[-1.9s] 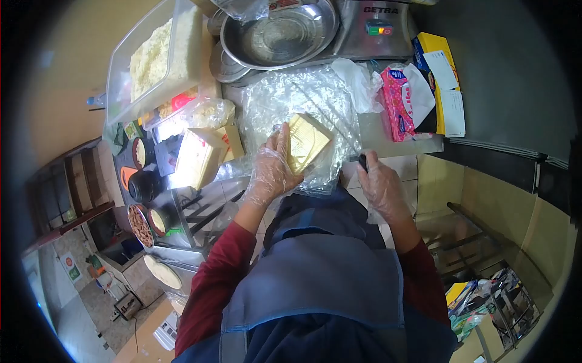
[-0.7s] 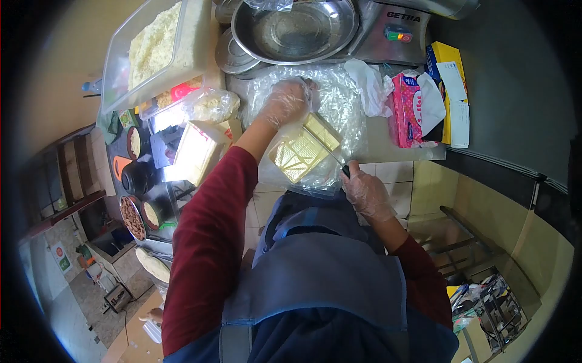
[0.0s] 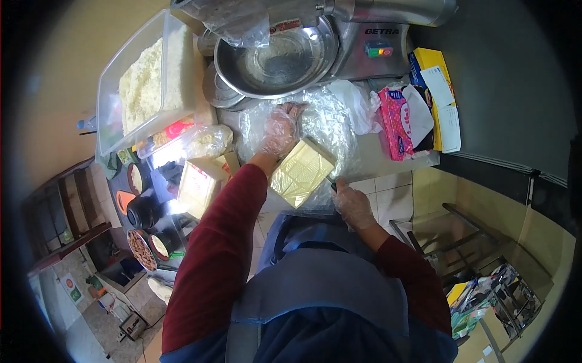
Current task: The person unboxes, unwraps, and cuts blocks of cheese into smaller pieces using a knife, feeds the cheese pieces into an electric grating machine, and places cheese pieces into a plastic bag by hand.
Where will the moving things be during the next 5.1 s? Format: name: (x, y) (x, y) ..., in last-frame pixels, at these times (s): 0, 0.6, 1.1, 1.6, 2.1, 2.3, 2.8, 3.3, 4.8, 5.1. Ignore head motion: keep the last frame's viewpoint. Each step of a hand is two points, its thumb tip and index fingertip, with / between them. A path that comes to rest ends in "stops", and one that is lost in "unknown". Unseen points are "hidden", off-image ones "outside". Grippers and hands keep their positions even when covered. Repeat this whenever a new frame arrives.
long knife with black handle: (319, 170) (317, 173) (309, 185) (310, 184) (310, 182) (309, 177) (304, 180) (300, 193) (297, 180) (298, 183)
left hand: (301, 126)/(305, 105) (311, 134)/(324, 136) (295, 128)/(292, 124) (294, 132)/(296, 128) (293, 133)/(299, 120) (293, 130)/(300, 113) (291, 134)/(295, 123) (274, 136)/(278, 123) (286, 130)/(289, 114) (281, 179)/(275, 140)
right hand: (333, 192)/(341, 189) (335, 200)/(345, 194) (325, 212)/(338, 209) (325, 211)/(338, 206) (323, 207)/(335, 202) (323, 201)/(334, 198) (322, 208)/(332, 200) (317, 220)/(329, 217) (311, 205)/(321, 201) (312, 205)/(322, 198)

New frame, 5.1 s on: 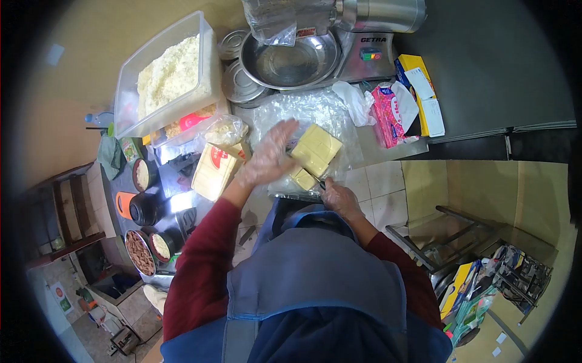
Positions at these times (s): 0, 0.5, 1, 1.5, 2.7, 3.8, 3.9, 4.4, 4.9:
long knife with black handle: (306, 170) (321, 145) (349, 152) (338, 143) (322, 160) (317, 165) (316, 161) (317, 142) (348, 131)
left hand: (298, 155)/(293, 122) (291, 179)/(304, 139) (304, 186)/(331, 139) (326, 168)/(301, 128) (319, 103)/(321, 101) (325, 107)/(333, 101) (321, 108)/(326, 103) (316, 125)/(295, 102) (318, 122)/(316, 105)
right hand: (320, 189)/(329, 183) (333, 182)/(342, 175) (353, 189)/(359, 188) (347, 179)/(356, 177) (330, 193)/(341, 192) (324, 186)/(333, 186) (324, 186)/(334, 186) (324, 178)/(334, 175) (356, 163)/(367, 159)

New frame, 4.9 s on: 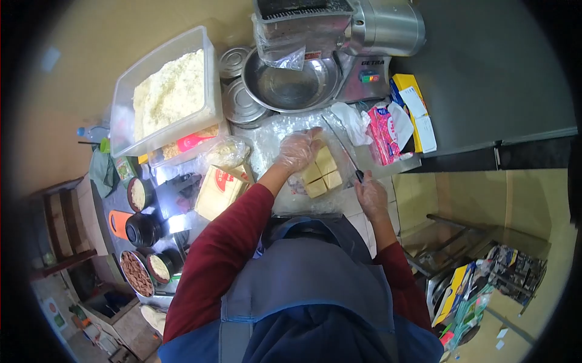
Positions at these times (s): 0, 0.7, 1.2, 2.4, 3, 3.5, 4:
cut cheese chunks: (309, 150) (307, 141) (291, 138) (307, 4) (302, 5) (302, 5) hidden
round steel bowl: (292, 78) (292, 78) (292, 78) (292, 78) (290, 68) (288, 62) (288, 61)
left hand: (320, 143)/(317, 127) (310, 142)/(305, 130) (282, 138)/(279, 129) (291, 15)/outside (285, 101)/(256, 98) (293, 93)/(258, 98) (291, 93)/(256, 100)
right hand: (356, 182)/(366, 177) (356, 153)/(354, 142) (367, 136)/(363, 124) (365, 129)/(356, 120) unknown

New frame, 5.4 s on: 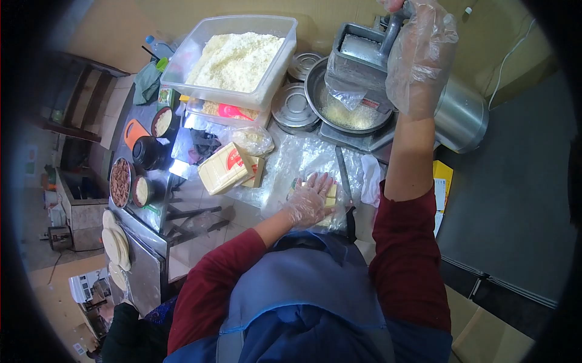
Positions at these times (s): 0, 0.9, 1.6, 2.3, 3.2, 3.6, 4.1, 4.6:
metal grater press lever: (387, 44) (383, 47) (381, 49) (376, 49) (373, 48) (370, 42) (363, 37) (392, 28)
left hand: (333, 209)/(328, 178) (331, 196)/(331, 176) (333, 197)/(331, 177) (329, 197)/(332, 180) (327, 200)/(332, 183) (329, 197)/(327, 184) (333, 191)/(331, 184) (324, 189)/(327, 178)
right hand: outside/(409, 15) (402, 12)/(388, 18) (399, 28)/(382, 41) (394, 60)/(377, 67) (384, 67)/(368, 73) (387, 68)/(370, 79) outside/(407, 18) outside

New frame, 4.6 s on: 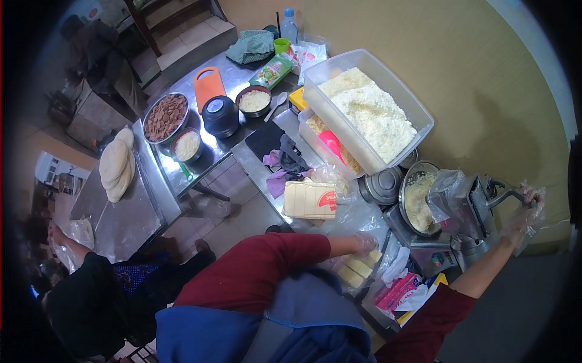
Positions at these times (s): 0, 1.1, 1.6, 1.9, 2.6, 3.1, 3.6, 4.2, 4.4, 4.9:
cut cheese chunks: (368, 254) (492, 228) (480, 220) hidden hidden hidden hidden hidden hidden hidden
metal grater press lever: (496, 201) (510, 182) (507, 197) (500, 214) (497, 217) (494, 218) (492, 218) stops
left hand: (366, 257)/(370, 249) (485, 225)/(498, 216) (470, 222)/(483, 210) (386, 260)/(404, 246) (360, 280)/(375, 262) stops
right hand: (536, 206)/(532, 193) (551, 149)/(542, 158) (552, 165)/(542, 173) (532, 193)/(520, 203) (523, 213)/(513, 210) (517, 222)/(504, 224) (509, 225)/(496, 225) (500, 231)/(489, 227) (500, 232)/(488, 229) (497, 234)/(483, 230)

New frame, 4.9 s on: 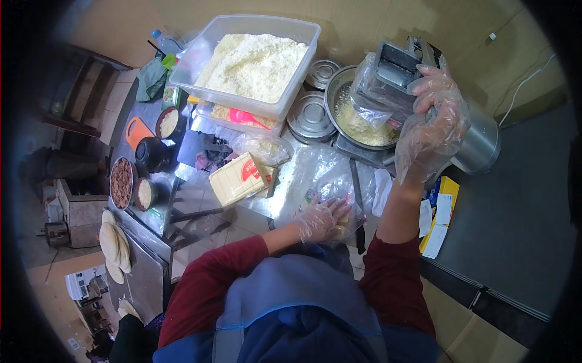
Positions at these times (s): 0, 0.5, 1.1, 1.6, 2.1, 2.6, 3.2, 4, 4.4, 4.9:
cut cheese chunks: hidden hidden hidden hidden hidden (337, 217) (341, 212) (422, 110) (429, 89) (417, 85)
metal grater press lever: (414, 83) (411, 83) (411, 82) (411, 78) (405, 75) (404, 65) (436, 50) (442, 24) (438, 26) (449, 53)
right hand: (448, 100)/(422, 107) (436, 103)/(421, 113) (422, 96)/(419, 117) (426, 102)/(418, 117) (442, 107)/(416, 113) (471, 55)/(457, 71) outside/(487, 10) unknown

